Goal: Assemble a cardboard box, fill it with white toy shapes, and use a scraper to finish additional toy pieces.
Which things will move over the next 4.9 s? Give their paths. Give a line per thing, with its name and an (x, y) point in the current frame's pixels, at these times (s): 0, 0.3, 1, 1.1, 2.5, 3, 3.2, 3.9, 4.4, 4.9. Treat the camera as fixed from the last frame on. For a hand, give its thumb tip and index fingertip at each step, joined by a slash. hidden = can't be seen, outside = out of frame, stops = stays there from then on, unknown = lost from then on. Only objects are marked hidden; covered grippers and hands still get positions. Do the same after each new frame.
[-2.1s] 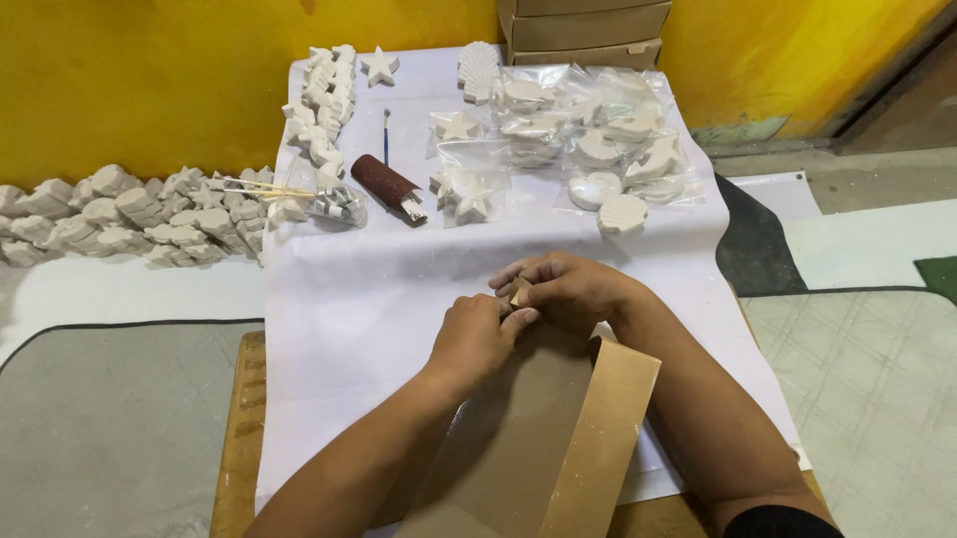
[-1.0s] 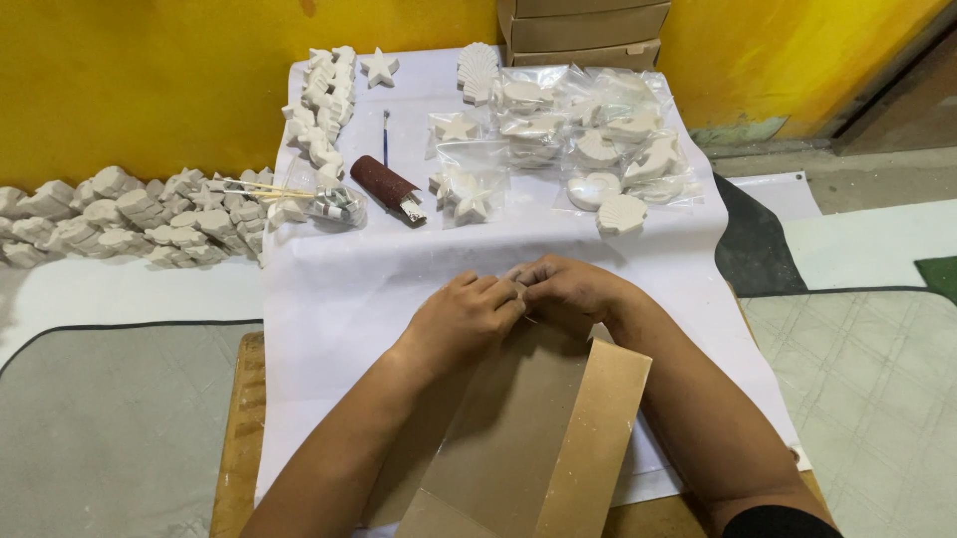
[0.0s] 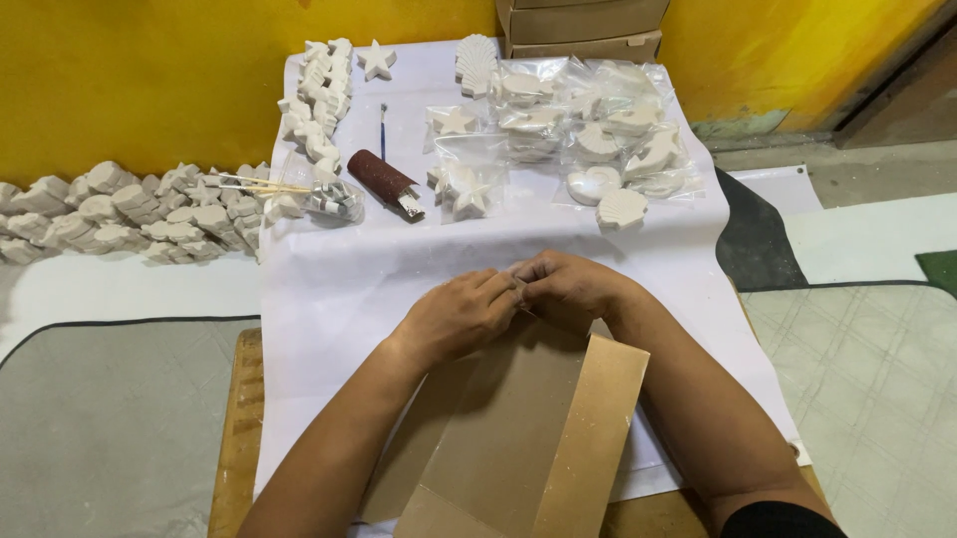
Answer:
left hand: (506, 304)/(500, 305) (504, 299)/(505, 299) (505, 299)/(501, 301) (505, 297)/(498, 302) (522, 315)/(518, 314) (527, 316)/(530, 315) (527, 317)/(526, 317) (516, 312)/(521, 315) (524, 318)/(523, 320) (534, 318)/(531, 325)

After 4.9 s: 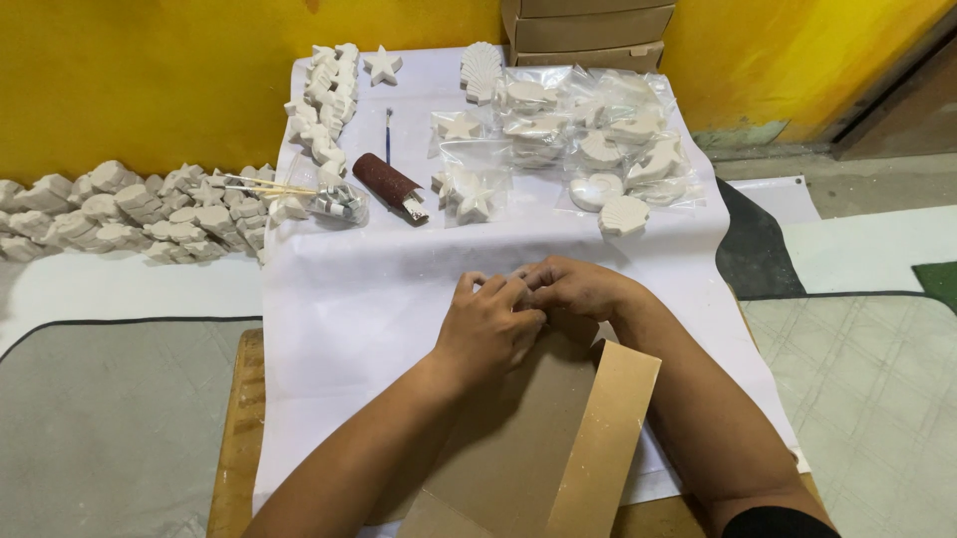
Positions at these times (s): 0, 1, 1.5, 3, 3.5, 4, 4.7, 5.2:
brown cardboard box with hinged lid: (522, 429) (521, 426) (519, 427) (502, 426) (502, 427) (506, 425) (521, 358) (525, 324)
left hand: (536, 320)/(533, 327) (509, 312)/(505, 310) (523, 331)/(507, 297) (497, 311)/(510, 291) (501, 305)/(507, 297) (496, 307)/(502, 304) (434, 242)/(471, 244) (438, 266)/(438, 231)
right hand: (521, 310)/(517, 322) (521, 304)/(531, 314) (520, 307)/(527, 316) (525, 319)/(542, 317) (532, 313)/(530, 312) (527, 306)/(521, 304) (607, 245)/(599, 239) (618, 278)/(627, 258)

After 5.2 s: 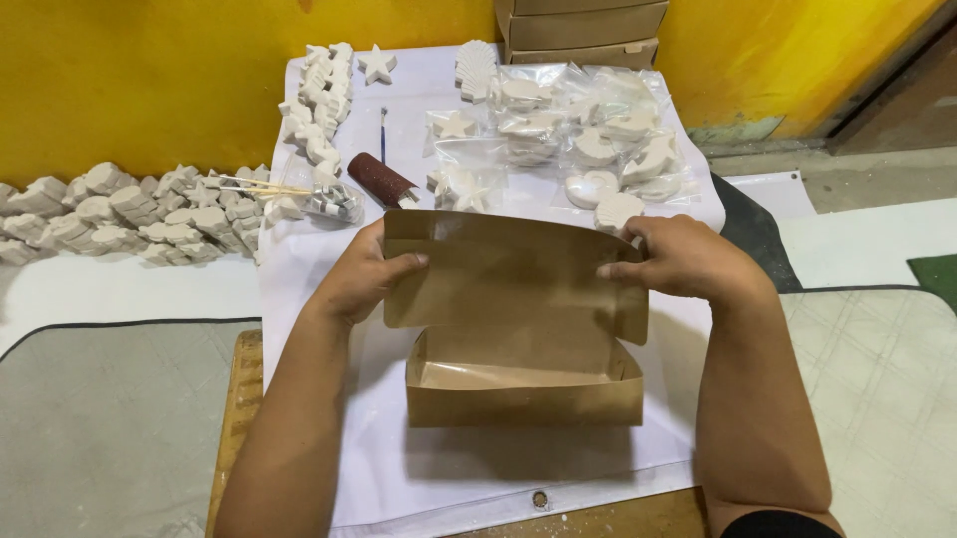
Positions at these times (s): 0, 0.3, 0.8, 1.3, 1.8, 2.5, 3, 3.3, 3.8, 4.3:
brown cardboard box with hinged lid: (520, 321) (522, 380) (509, 350) (493, 379) (493, 381) (491, 393) (498, 400) (501, 401) (498, 405) (487, 405)
left hand: (433, 264)/(432, 229) (458, 284)/(465, 239) (436, 277)/(442, 266) (465, 287)/(473, 260) (465, 306)/(482, 268) (461, 299)/(478, 280) (463, 313)/(485, 291) (469, 308)/(495, 289) (468, 293)/(482, 297) (470, 300)/(486, 293)
right hand: (612, 274)/(622, 254) (561, 301)/(551, 262) (558, 279)/(551, 283) (516, 284)/(516, 269) (502, 285)/(497, 275) (513, 298)/(499, 281) (535, 296)/(496, 299) (523, 300)/(490, 298) (501, 308)/(491, 300) (498, 307)/(494, 300)

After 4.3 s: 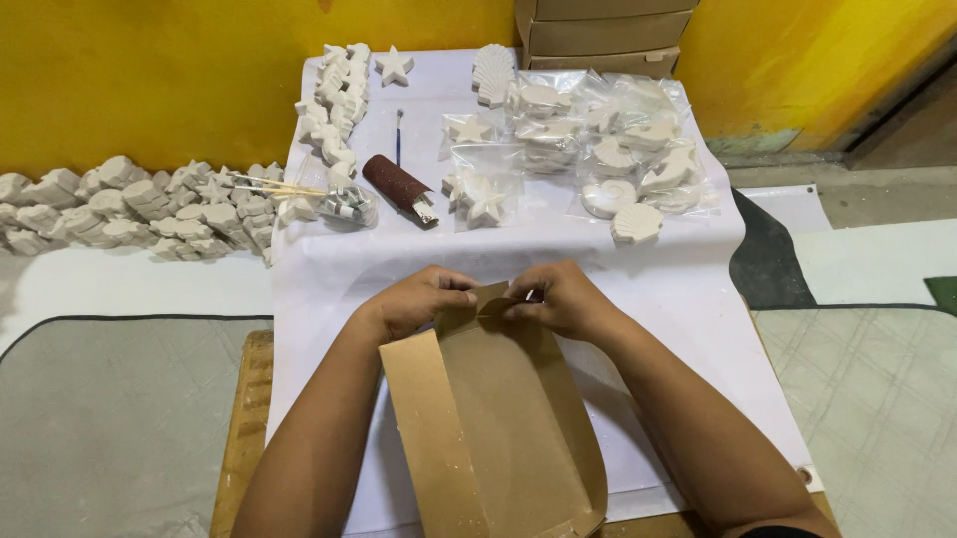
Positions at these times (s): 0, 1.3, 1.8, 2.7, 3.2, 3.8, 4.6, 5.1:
brown cardboard box with hinged lid: (498, 409) (499, 420) (494, 422) (510, 415) (515, 362) (549, 382) (554, 334) (557, 313)
left hand: (484, 303)/(500, 297) (492, 325)/(509, 311) (490, 336)/(504, 321) (475, 279)/(467, 290) (444, 217)/(443, 226) (502, 295)/(508, 277) (512, 307)/(519, 297) (519, 316)/(525, 299)
right hand: (511, 311)/(507, 303) (522, 315)/(516, 314) (520, 314)/(513, 314) (514, 292)/(501, 295) (530, 292)/(524, 295) (535, 338)/(528, 336) (551, 300)/(571, 332) (534, 319)/(537, 302)

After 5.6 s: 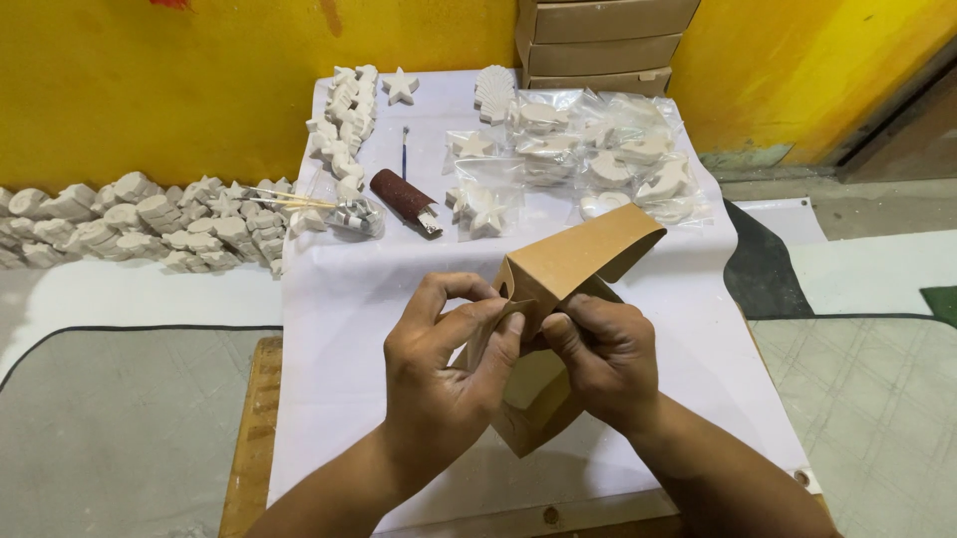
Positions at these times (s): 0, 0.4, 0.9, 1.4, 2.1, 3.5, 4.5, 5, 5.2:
left hand: (510, 318)/(513, 305) (513, 314)/(510, 303) (508, 316)/(509, 309) (514, 316)/(512, 306) (507, 321)/(508, 304) (510, 326)/(519, 309) (510, 317)/(510, 310) (522, 323)/(519, 306) (523, 334)/(525, 322)
right hand: (548, 320)/(561, 351) (533, 324)/(529, 330) (528, 327)/(526, 325) (527, 325)/(529, 314) (534, 323)/(537, 316) (549, 328)/(556, 313) (536, 322)/(542, 318) (540, 322)/(543, 311) (550, 319)/(556, 308)

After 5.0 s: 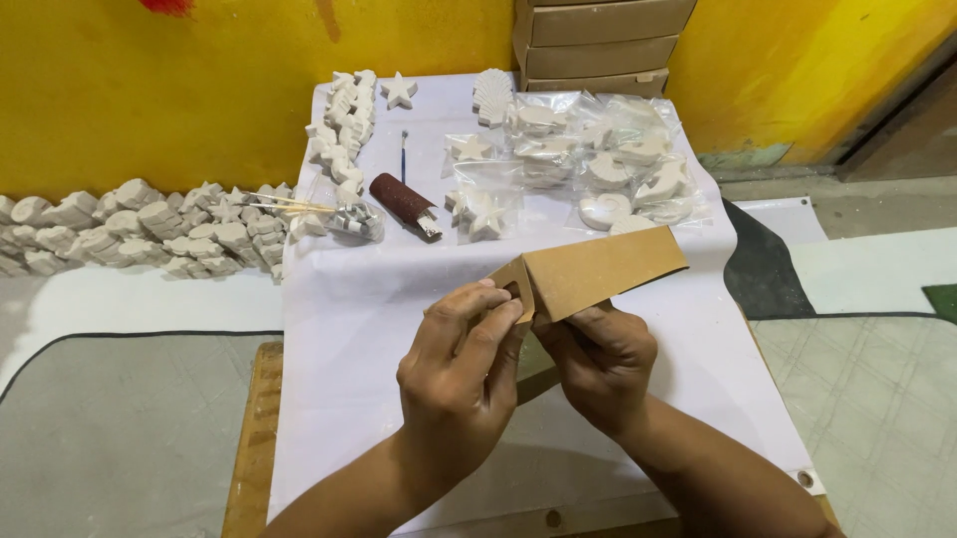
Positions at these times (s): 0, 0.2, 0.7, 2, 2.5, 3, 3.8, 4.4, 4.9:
brown cardboard box with hinged lid: (547, 311) (549, 310) (562, 316) (587, 348) (581, 347) (578, 325) (533, 443) (544, 447) (547, 448)
left hand: (520, 322)/(516, 306) (520, 333)/(522, 321) (528, 334)/(529, 322) (511, 336)/(530, 302) (513, 328)/(520, 288) (482, 314)/(490, 273) (506, 336)/(516, 319) (501, 352)/(518, 338) (525, 337)/(530, 333)
right hand: (538, 322)/(541, 311) (548, 319)/(554, 308) (548, 322)/(548, 301) (537, 316)/(538, 303) (539, 311)/(541, 311) (546, 355)/(550, 333) (540, 323)/(525, 305) (554, 319)/(525, 325) (545, 323)/(529, 324)

